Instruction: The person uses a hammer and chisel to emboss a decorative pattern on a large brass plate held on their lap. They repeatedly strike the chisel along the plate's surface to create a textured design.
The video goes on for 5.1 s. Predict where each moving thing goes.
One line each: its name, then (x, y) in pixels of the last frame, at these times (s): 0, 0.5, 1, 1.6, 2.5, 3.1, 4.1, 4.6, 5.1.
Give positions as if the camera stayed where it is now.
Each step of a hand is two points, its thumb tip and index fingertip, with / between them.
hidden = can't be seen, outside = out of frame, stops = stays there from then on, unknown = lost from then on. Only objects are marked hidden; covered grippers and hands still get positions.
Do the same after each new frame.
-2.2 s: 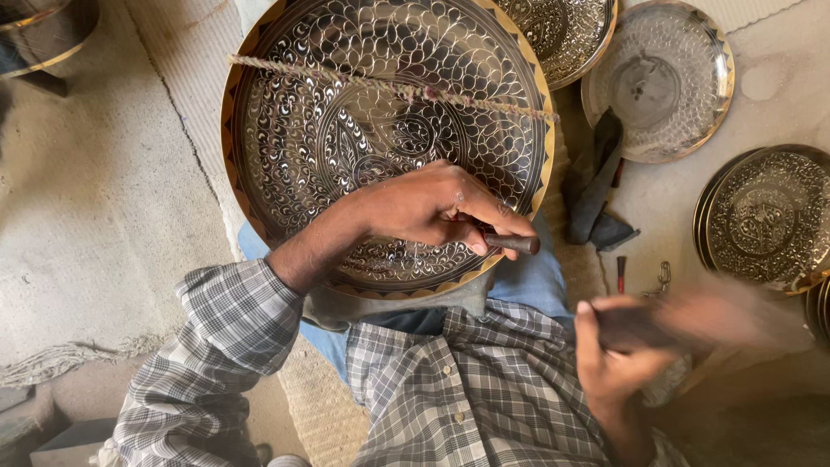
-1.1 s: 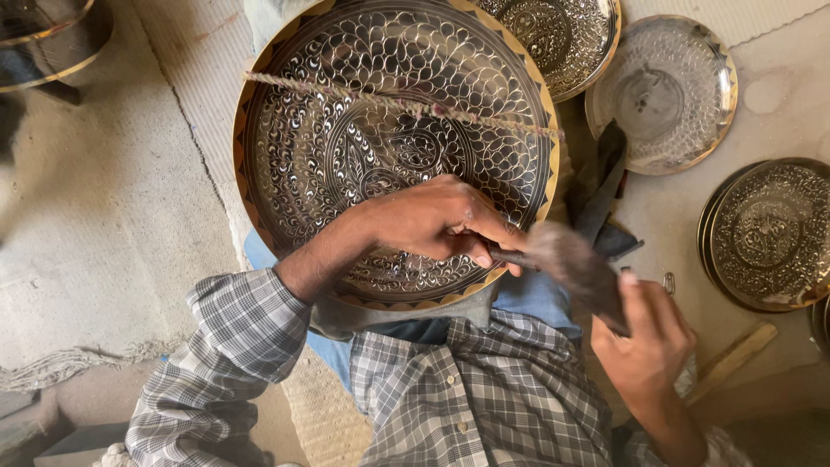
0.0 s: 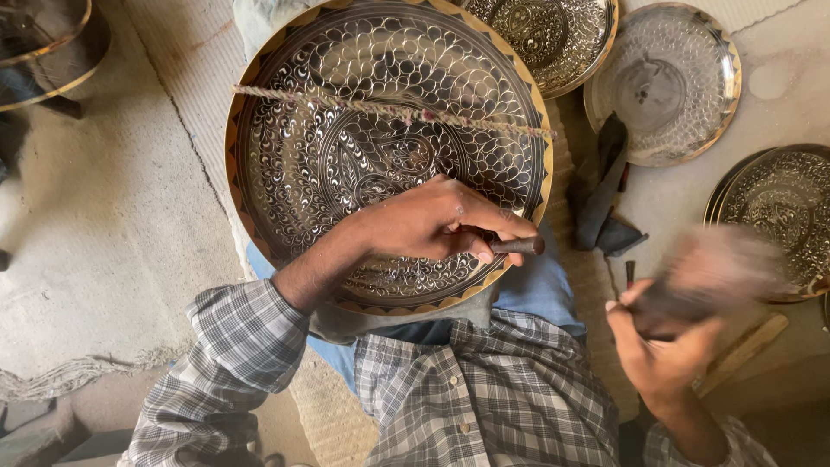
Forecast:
dark wooden mallet stick: (700, 285) (635, 293) (603, 191) (540, 168) (525, 167) (527, 170) (526, 164) (497, 157) (477, 156)
small metal chisel: (512, 245) (435, 203) (445, 232) (463, 232) (446, 228) (450, 225) (412, 233) (424, 230) (433, 230)
left hand: (464, 236)/(531, 235) (444, 225)/(436, 181) (457, 251)/(450, 210) (467, 256)/(466, 213) (459, 248)/(448, 211) (462, 247)/(455, 205) (435, 246)/(410, 215) (448, 245)/(427, 214) (453, 250)/(434, 217)
right hand: (613, 298)/(665, 281) (560, 292)/(597, 270) (585, 242)/(620, 186) (584, 231)/(560, 149) (591, 221)/(545, 139) (590, 223)/(549, 135) (594, 211)/(549, 139) (575, 181)/(539, 113) (565, 186)/(495, 123)

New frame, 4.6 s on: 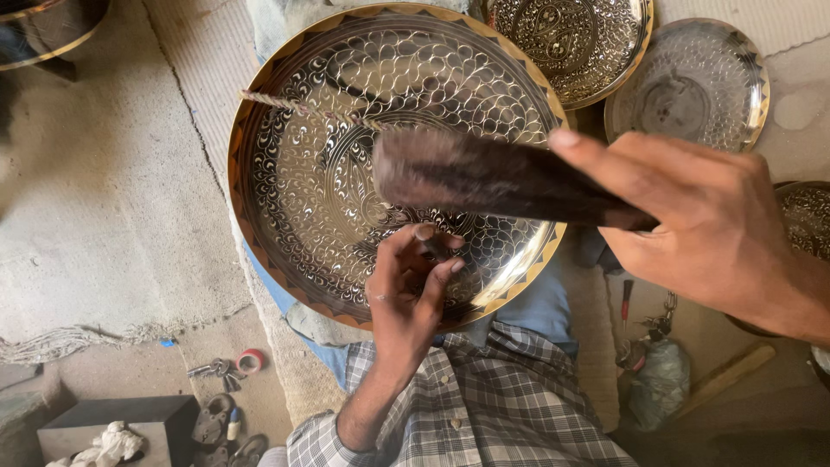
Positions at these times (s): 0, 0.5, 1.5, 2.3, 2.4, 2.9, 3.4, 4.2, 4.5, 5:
dark wooden mallet stick: (512, 178) (490, 174) (476, 182) (488, 188) (490, 177) (490, 208) (667, 278) (676, 251) (677, 221) (610, 211)
small metal chisel: (427, 243) (436, 243) (426, 238) (430, 237) (432, 239) (430, 246) (335, 228) (506, 246) stops
left hand: (451, 260)/(432, 227) (455, 265)/(439, 230) (445, 257)/(426, 228) (446, 253)/(431, 220) (448, 254)/(434, 221) (451, 257)/(434, 228) (359, 250)/(325, 200) (500, 273)/(518, 218) (505, 278)/(523, 222) (505, 277)/(523, 222)
right hand: (591, 210)/(564, 141) (579, 212)/(514, 142) (567, 220)/(497, 159) (587, 213)/(511, 155) (584, 208)/(507, 134) (592, 222)/(512, 171) (564, 285)/(627, 242) (613, 309)/(645, 283) (624, 284)/(664, 233) (617, 275)/(632, 186)

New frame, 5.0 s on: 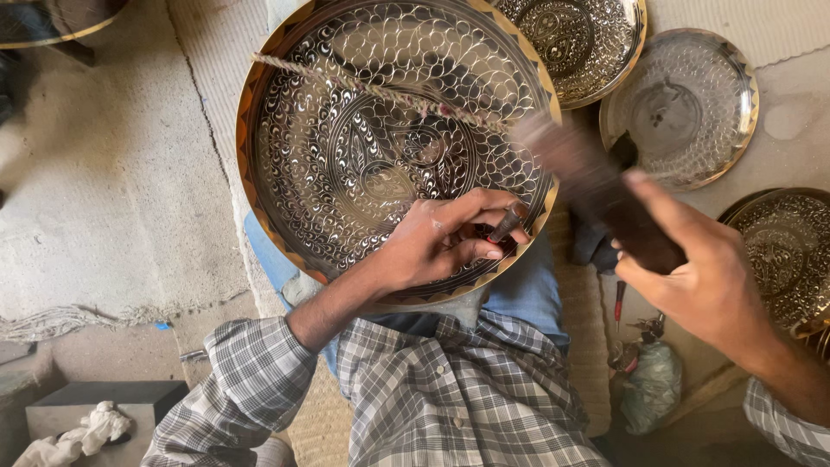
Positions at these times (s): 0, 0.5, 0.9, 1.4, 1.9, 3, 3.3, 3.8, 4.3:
dark wooden mallet stick: (603, 195) (620, 183) (638, 174) (600, 201) (604, 195) (656, 241) (623, 203) (603, 180) (543, 197)
small metal chisel: (506, 226) (507, 226) (507, 226) (508, 226) (509, 225) (481, 204) (495, 218) stops
left hand: (499, 255)/(518, 199) (500, 254)/(521, 201) (500, 255)/(521, 199) (500, 251)/(523, 201) (498, 249)/(521, 204) (486, 234)/(491, 185) (483, 239)/(507, 197) (487, 240)/(506, 199) (484, 239)/(501, 208)
right hand: (608, 259)/(625, 168) (626, 252)/(651, 154) (635, 247)/(661, 149) (651, 248)/(643, 174) (647, 240)/(641, 164) (563, 262)/(627, 218) (565, 269)/(594, 243) (635, 234)/(679, 160) (608, 238)/(579, 177)

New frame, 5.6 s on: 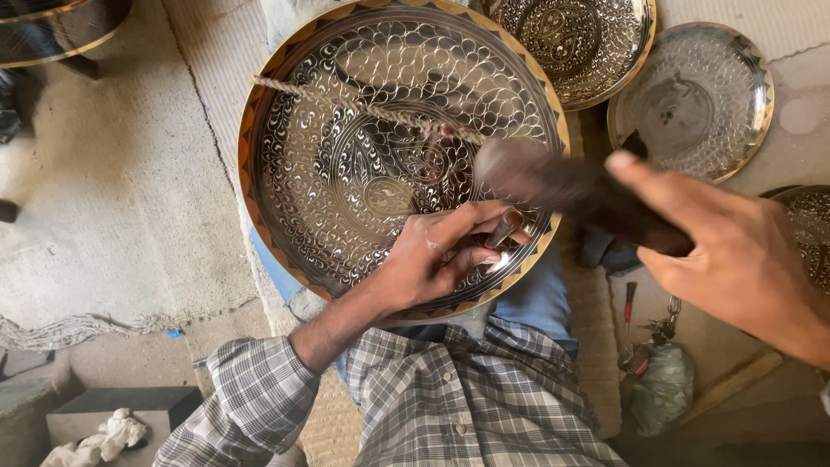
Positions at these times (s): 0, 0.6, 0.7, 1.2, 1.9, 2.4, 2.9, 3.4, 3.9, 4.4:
dark wooden mallet stick: (584, 196) (578, 205) (630, 156) (627, 193) (650, 178) (545, 191) (587, 162) (545, 196) (572, 181) (594, 175)
small metal chisel: (503, 230) (498, 229) (499, 218) (473, 197) (493, 224) (488, 222) (493, 217) stops
left hand: (493, 250)/(512, 207) (493, 242)/(509, 211) (490, 242)/(501, 199) (483, 230)/(481, 180) (481, 242)/(502, 209) (480, 243)/(493, 201) (477, 241)/(489, 197) (482, 245)/(496, 210) (480, 246)/(498, 197) (481, 246)/(498, 203)
right hand: (638, 244)/(626, 164) (640, 240)/(614, 170) (652, 225)/(677, 128) (582, 255)/(614, 211) (611, 254)/(655, 183) (609, 243)/(591, 179) (620, 232)/(630, 134) (622, 229)/(588, 172) (630, 225)/(615, 142) (628, 235)/(632, 145)

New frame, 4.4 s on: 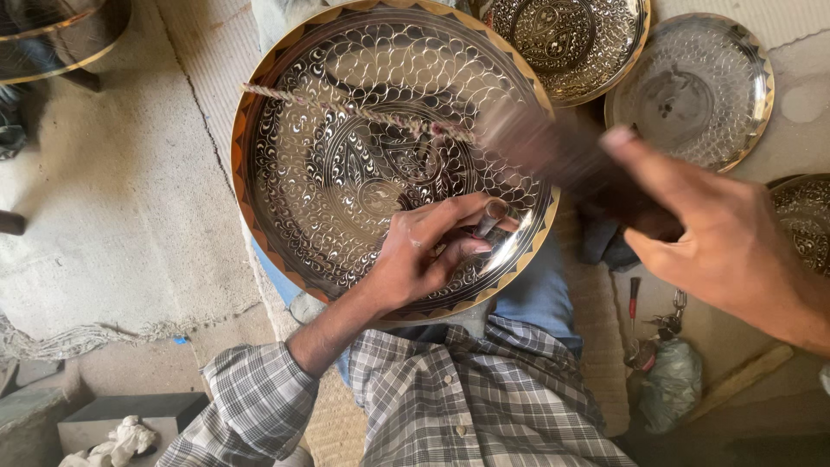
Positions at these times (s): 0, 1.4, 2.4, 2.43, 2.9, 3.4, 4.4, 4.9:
dark wooden mallet stick: (584, 170) (679, 214) (559, 188) (569, 182) (627, 145) (574, 195) (616, 179) (652, 241)
small metal chisel: (490, 219) (491, 203) (492, 212) (496, 206) (500, 206) (491, 216) (471, 178) (510, 209)
left hand: (475, 245)/(489, 201) (486, 229)/(494, 183) (485, 235)/(495, 200) (485, 234)/(496, 196) (486, 235)/(500, 189) (486, 234)/(502, 196) (478, 206)/(480, 156) (494, 228)/(525, 189)
right hand: (621, 229)/(619, 138) (601, 272)/(656, 241) (619, 228)/(608, 170) (618, 227)/(622, 160) (627, 233)/(661, 135) (642, 226)/(619, 168) (620, 242)/(658, 176) (579, 283)/(631, 248)

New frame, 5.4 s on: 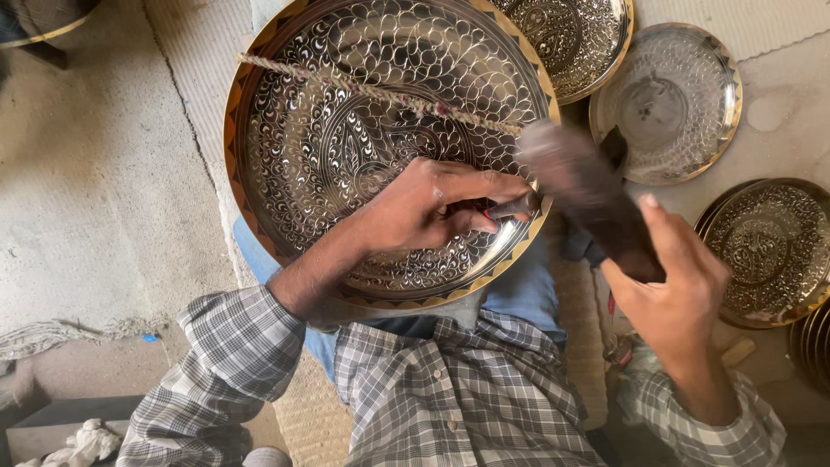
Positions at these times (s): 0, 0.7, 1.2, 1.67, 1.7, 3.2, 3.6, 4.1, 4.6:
dark wooden mallet stick: (594, 201) (665, 173) (585, 201) (646, 179) (663, 175) (607, 164) (576, 163) (649, 124) (563, 176)
small metal chisel: (512, 206) (512, 210) (510, 211) (515, 209) (516, 209) (507, 188) (507, 188) (507, 191) (500, 196)
left hand: (494, 224)/(531, 186) (491, 223)/(524, 192) (493, 224)/(525, 199) (495, 223)/(530, 192) (496, 224)/(530, 192) (493, 210)/(518, 164) (489, 207)/(519, 166) (490, 212)/(515, 170) (493, 213)/(515, 188)
right hand: (612, 250)/(656, 194) (611, 246)/(652, 178) (622, 249)/(654, 190) (619, 247)/(654, 175) (619, 247)/(654, 175) (615, 224)/(651, 146) (602, 220)/(632, 135) (605, 215)/(635, 130) (616, 212)/(641, 147)

